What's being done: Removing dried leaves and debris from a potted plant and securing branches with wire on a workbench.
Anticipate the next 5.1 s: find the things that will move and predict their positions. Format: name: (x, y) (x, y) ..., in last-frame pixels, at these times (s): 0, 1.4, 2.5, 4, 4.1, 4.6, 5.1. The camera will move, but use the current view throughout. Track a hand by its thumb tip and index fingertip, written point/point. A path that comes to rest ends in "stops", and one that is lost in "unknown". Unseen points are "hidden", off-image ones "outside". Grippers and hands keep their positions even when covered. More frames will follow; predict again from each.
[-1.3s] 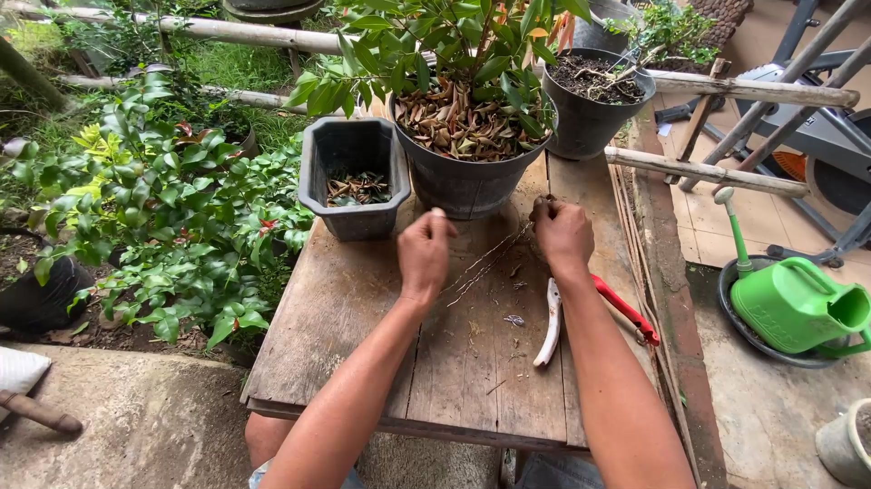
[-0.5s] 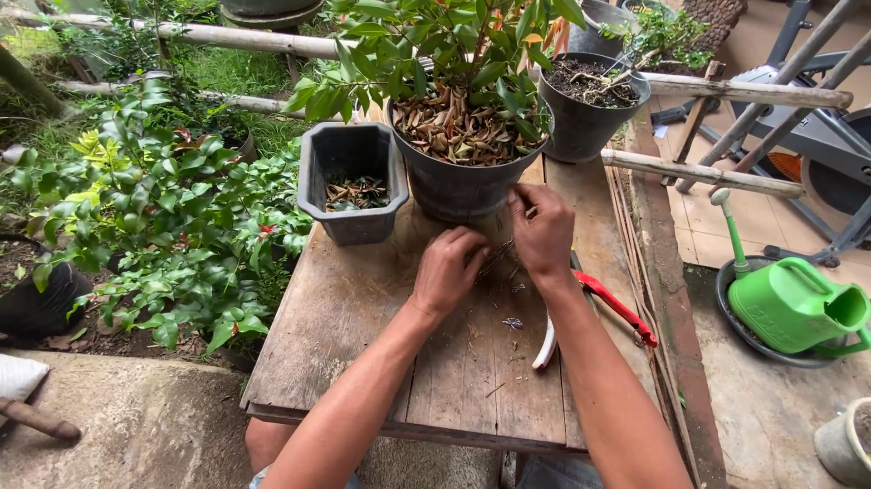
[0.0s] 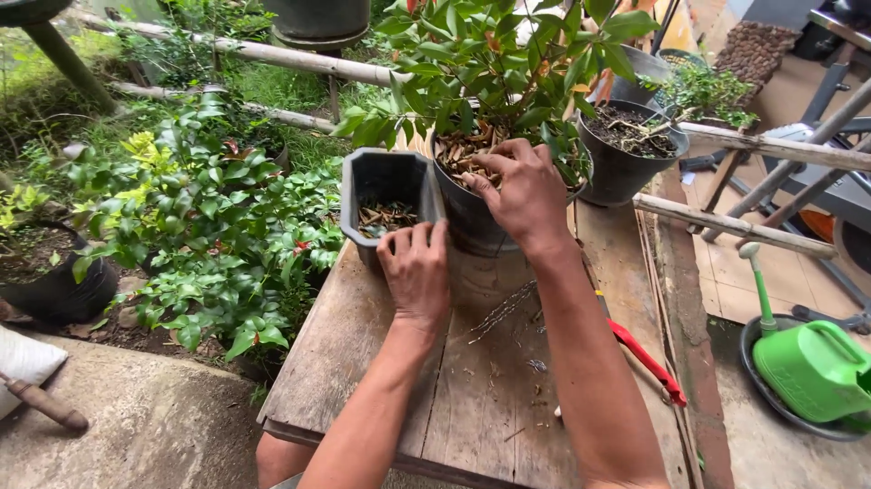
gray octagonal plastic pot: (391, 208) (409, 207) stops
left hand: (439, 236)/(444, 222) (463, 166)/(459, 165) (485, 200)/(496, 167) (495, 199)/(489, 186) (498, 198)/(497, 180) (479, 177)/(497, 160) (480, 173)/(499, 155)
right hand: (468, 179)/(477, 163) (500, 148)/(501, 149) (528, 179)/(526, 162) (533, 181)/(540, 173) (509, 189)/(515, 171) (522, 159)/(523, 127) (523, 159)/(516, 149)

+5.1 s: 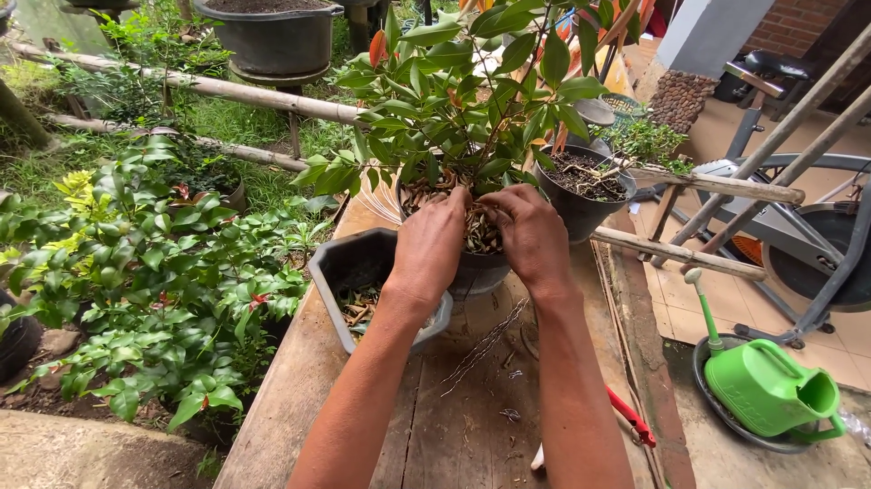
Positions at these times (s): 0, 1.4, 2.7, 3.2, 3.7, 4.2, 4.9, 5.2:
left hand: (444, 222)/(462, 205) (380, 260)/(386, 259) (424, 239)/(429, 224) (442, 232)/(442, 232) (450, 226)/(453, 222) (472, 224)/(472, 203) (387, 238)/(387, 243) (365, 251)/(371, 255)
right hand: (485, 209)/(478, 200) (458, 224)/(458, 210) (462, 218)/(460, 219) (477, 229)/(472, 218) (485, 209)/(486, 206) (465, 205)/(465, 206) (445, 213)/(447, 210) (409, 266)/(400, 257)

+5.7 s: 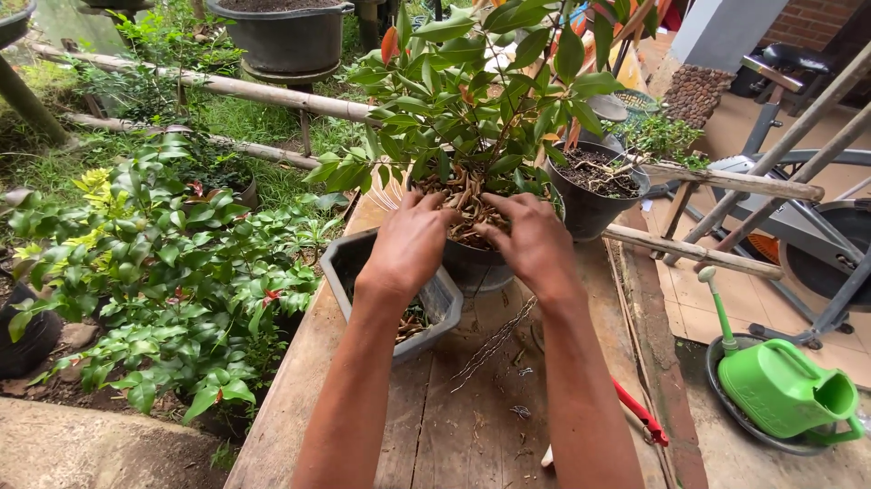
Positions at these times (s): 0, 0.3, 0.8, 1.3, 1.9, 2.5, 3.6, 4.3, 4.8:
left hand: (442, 234)/(454, 227) (451, 235)/(452, 232) (449, 217)/(458, 222) (457, 234)/(459, 236) (479, 210)/(479, 205) (448, 202)/(450, 201) (444, 232)/(447, 231) (455, 234)/(460, 212) (463, 212)/(460, 208)
right hand: (480, 230)/(480, 202) (479, 228)/(478, 219) (495, 196)/(494, 191) (476, 228)/(485, 223) (475, 211)/(485, 213) (480, 203)/(474, 193) (479, 235)/(478, 213) (484, 201)/(488, 188) (446, 222)/(455, 198)

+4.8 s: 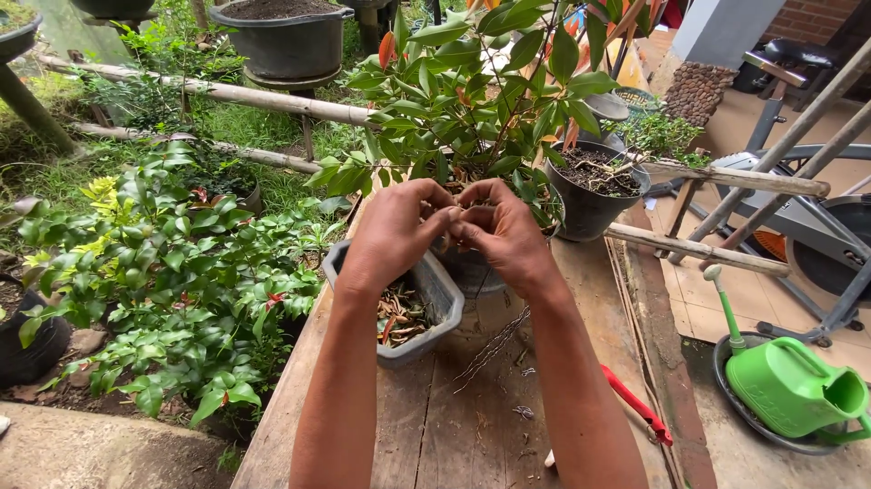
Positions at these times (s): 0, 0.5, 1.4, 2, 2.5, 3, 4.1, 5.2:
left hand: (461, 214)/(458, 210) (393, 260)/(387, 265) (453, 229)/(452, 237) (449, 219)/(454, 203) (396, 265)/(391, 252) (455, 239)/(459, 232) (479, 253)/(485, 243) (468, 219)/(479, 205)
right hand: (444, 225)/(452, 200) (475, 237)/(469, 224) (501, 216)/(503, 214) (502, 208)/(507, 217) (474, 221)/(471, 225) (525, 225)/(520, 218) (528, 232)/(522, 218) (495, 208)/(492, 198)

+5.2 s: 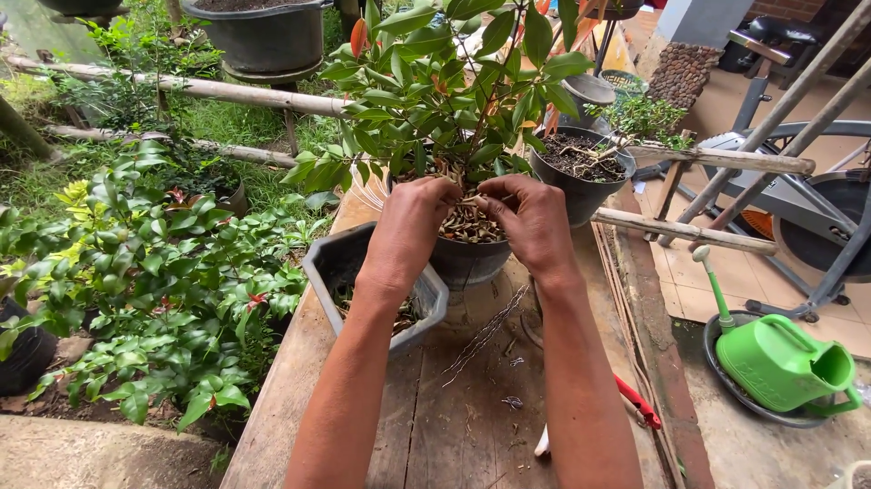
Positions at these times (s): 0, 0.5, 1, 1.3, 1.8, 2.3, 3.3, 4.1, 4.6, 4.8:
leafy plant in round black pot: (463, 182) (463, 182) (463, 182) (463, 182) (463, 182) (463, 182) (460, 182) (480, 180) (492, 178) (493, 178)
left hand: (449, 211)/(460, 196) (424, 188)/(431, 172) (453, 209)/(462, 192) (438, 193)/(437, 165) (457, 190)/(449, 164) (423, 189)/(421, 169) (433, 243)/(416, 235) (443, 235)/(424, 180) (435, 243)/(422, 221) (426, 238)/(428, 225)
right hand: (475, 198)/(472, 188) (432, 231)/(426, 209) (459, 187)/(464, 185) (452, 213)/(454, 208) (441, 203)/(447, 184) (428, 227)/(426, 217) (532, 250)/(529, 235) (498, 256)/(525, 250) (437, 252)/(460, 246) (430, 258)/(450, 250)

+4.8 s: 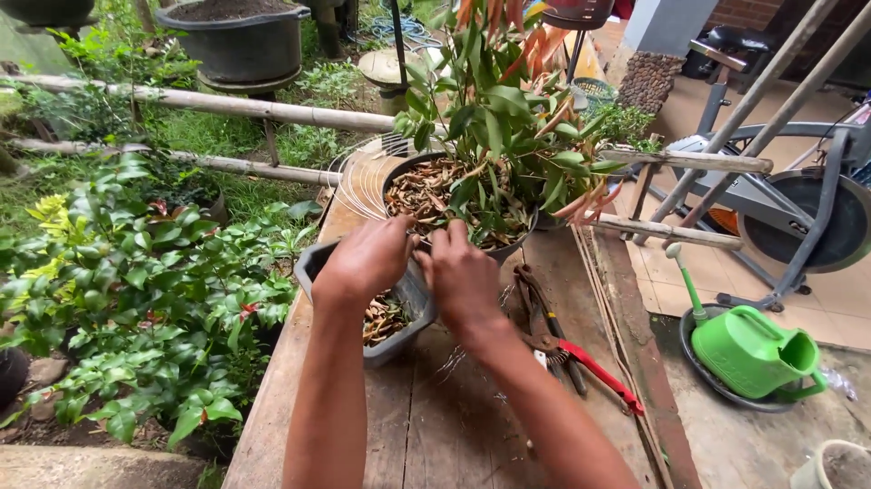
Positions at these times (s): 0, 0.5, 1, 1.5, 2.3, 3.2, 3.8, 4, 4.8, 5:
leafy plant in round black pot: (476, 182) (464, 187) (465, 184) (459, 189) stops
small curled greenish leaf: hidden hidden hidden hidden hidden (477, 205) (426, 218) (423, 222) (392, 260) (379, 272)
left hand: (414, 241)/(415, 229) (418, 243)/(409, 225) (417, 242)/(404, 218) (432, 275)/(422, 230) (431, 256)/(416, 219) (448, 233)/(449, 205) (396, 228)/(404, 221) (409, 241)/(411, 233) (353, 256)/(355, 255) (359, 250)/(358, 253)
right hand: (418, 260)/(437, 252) (500, 251)/(517, 243) (447, 261)/(477, 259) (500, 243)/(496, 235) (473, 244)/(473, 223) (476, 216)/(473, 200) (422, 228)/(422, 215) (419, 234)/(416, 222) (396, 269)/(393, 261) (385, 273)/(379, 266)

